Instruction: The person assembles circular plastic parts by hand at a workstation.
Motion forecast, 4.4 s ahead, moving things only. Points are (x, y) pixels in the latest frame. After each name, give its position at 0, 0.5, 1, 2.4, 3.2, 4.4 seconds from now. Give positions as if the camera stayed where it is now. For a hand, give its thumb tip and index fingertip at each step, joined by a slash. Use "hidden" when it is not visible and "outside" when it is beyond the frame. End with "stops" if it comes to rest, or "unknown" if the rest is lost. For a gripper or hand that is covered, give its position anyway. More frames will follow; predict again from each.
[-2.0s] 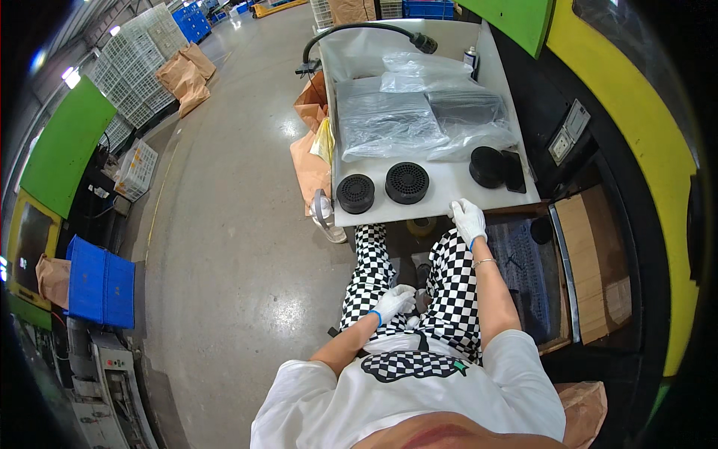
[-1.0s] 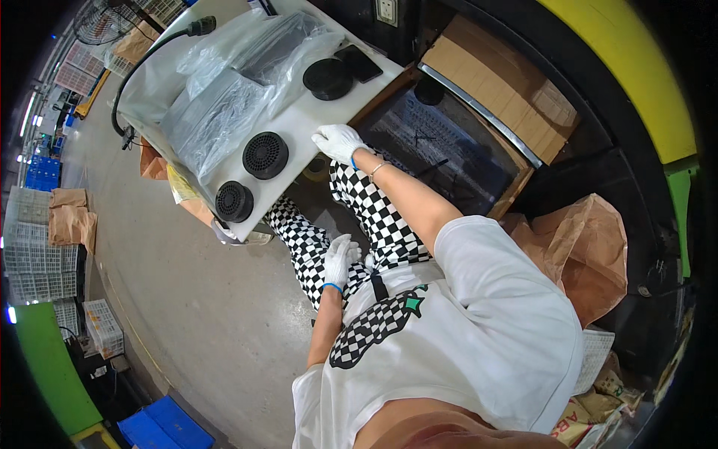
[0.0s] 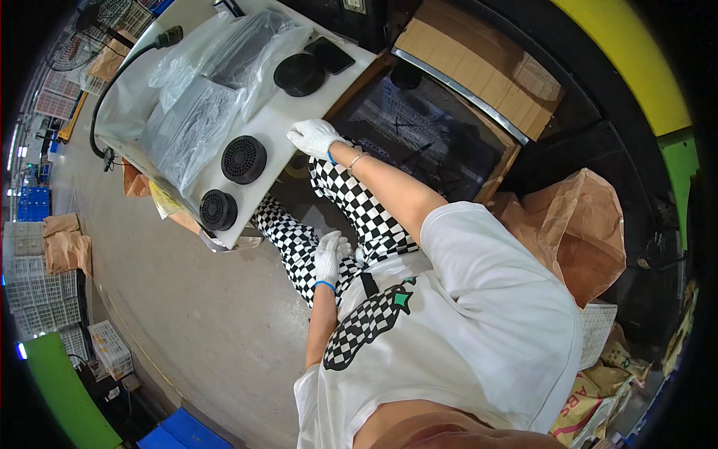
small black perforated disc: hidden hidden (398, 139) (315, 193) hidden (276, 203)
large black perforated disc: hidden hidden hidden hidden (299, 204) (330, 172)
right hand: (290, 134)/(297, 138) (356, 128)/(363, 122) (400, 154)/(401, 143) (336, 166)/(334, 160) (342, 174)/(340, 166) (342, 147)/(339, 141)

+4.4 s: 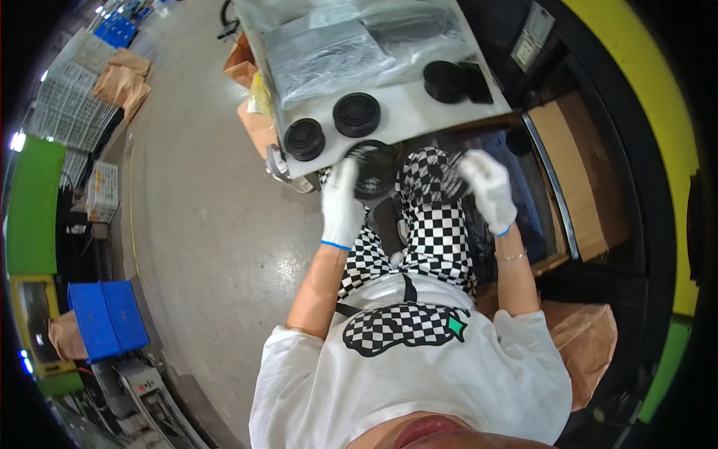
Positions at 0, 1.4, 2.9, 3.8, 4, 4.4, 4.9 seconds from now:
small black perforated disc: (369, 169) hidden hidden (314, 142) (294, 145) (301, 143) (306, 138)
large black perforated disc: (433, 176) (387, 218) (370, 240) (358, 112) (367, 107) (357, 112) (357, 112)
left hand: (364, 188)/(364, 158) (371, 189)/(377, 200) (369, 203)/(371, 214) (294, 139)/(297, 137) (285, 139)/(277, 140) (294, 136)/(277, 142) (319, 140)/(302, 114)
right hand: (458, 165)/(455, 158) (406, 193)/(403, 190) (394, 189)/(364, 213) (378, 107)/(380, 107) (382, 97)/(395, 96) (394, 107)/(404, 100) (514, 204)/(513, 208)

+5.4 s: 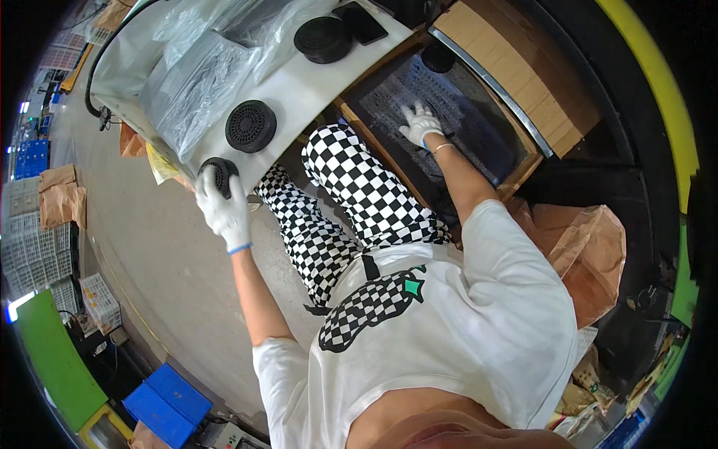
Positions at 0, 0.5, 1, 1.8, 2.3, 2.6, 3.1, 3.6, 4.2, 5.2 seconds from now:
branched black plastic sprue: hidden hidden hidden hidden hidden hidden hidden hidden (441, 196) (484, 153)
left hand: (235, 178)/(212, 167) (331, 229)/(324, 216) (329, 224)/(323, 214) stops
right hand: (404, 128)/(407, 108) (427, 156)/(438, 156) (429, 177)/(434, 167) (451, 175)/(458, 163) (447, 221)/(438, 178) (449, 219)/(433, 184) (449, 217)/(433, 187) (446, 210)/(438, 189) (452, 210)/(442, 196) (502, 142)/(501, 137)

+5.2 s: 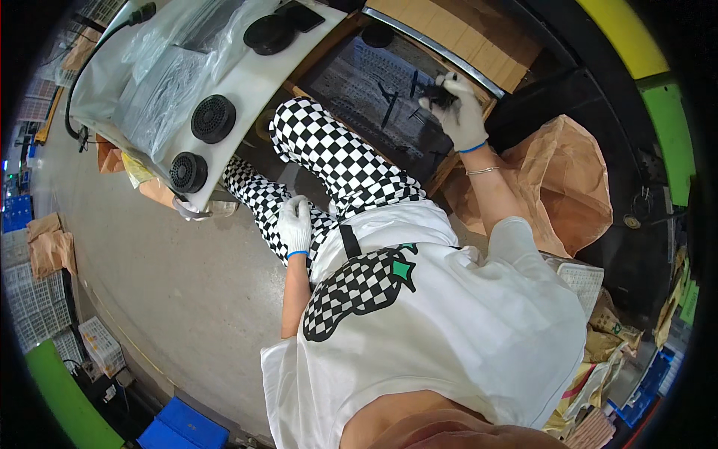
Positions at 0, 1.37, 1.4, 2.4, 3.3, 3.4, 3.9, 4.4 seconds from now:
left hand: (302, 201)/(303, 199) (302, 203)/(303, 200) (303, 203)/(303, 200) (307, 205)/(307, 203) (317, 198)/(322, 195) (314, 195)/(321, 191) (322, 191)/(328, 189) (320, 192)/(327, 190)
right hand: (451, 83)/(450, 80) (478, 86)/(482, 82) (465, 97)/(468, 93) (396, 126)/(398, 122) (368, 132)/(375, 130) (366, 133)/(369, 129) (366, 136)/(367, 132) (364, 136)/(364, 132)

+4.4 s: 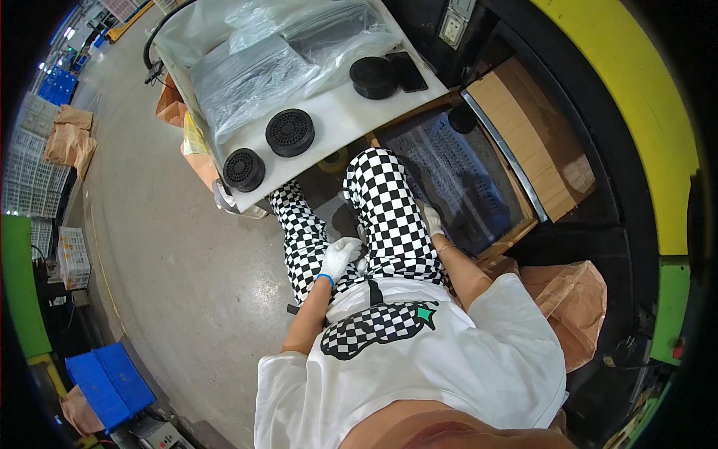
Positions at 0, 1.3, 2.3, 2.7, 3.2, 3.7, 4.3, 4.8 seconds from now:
small black perforated disc: hidden hidden hidden (412, 179) (433, 182) (382, 185) (395, 217) hidden
large black perforated disc: hidden hidden hidden hidden hidden hidden (435, 213) (377, 202)
left hand: (354, 243)/(360, 243) (354, 241)/(356, 245) (351, 241)/(352, 239) (350, 241)/(351, 241) (351, 232)/(353, 229) (376, 185)/(382, 184) (396, 230)/(397, 217) (376, 211)/(377, 206)
right hand: (413, 209)/(413, 205) (412, 210)/(411, 205) (406, 209)/(406, 202) (414, 198)/(421, 187) (443, 191)/(446, 183) (419, 195)/(421, 187) (466, 158)/(455, 155) (423, 173)/(425, 158)

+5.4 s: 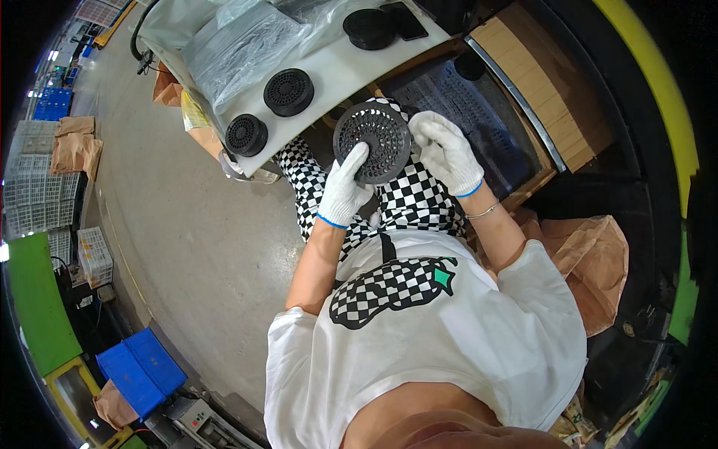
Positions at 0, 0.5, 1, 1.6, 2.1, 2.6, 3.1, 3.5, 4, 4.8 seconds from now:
small black perforated disc: hidden hidden hidden hidden hidden hidden (290, 151) (246, 140) (243, 137) (248, 129)
large black perforated disc: (372, 143) (390, 167) (372, 180) (348, 178) (350, 189) (342, 195) (299, 130) (296, 86) (289, 92) (289, 92)
left hand: (362, 147)/(365, 134) (382, 169)/(378, 151) (381, 164)/(370, 160) (322, 149)/(335, 174) (324, 160)/(342, 181) (312, 152)/(332, 172) (266, 147)/(272, 142) (239, 145)/(225, 149) (245, 140)/(218, 140) (270, 121)/(241, 106)
right hand: (424, 126)/(414, 125) (405, 154)/(399, 143) (389, 144)/(387, 153) (366, 152)/(368, 150) (376, 143)/(371, 152) (372, 134)/(338, 161) (319, 98)/(317, 101) (308, 71)/(326, 67) (331, 67)/(339, 60) (340, 75)/(345, 78)

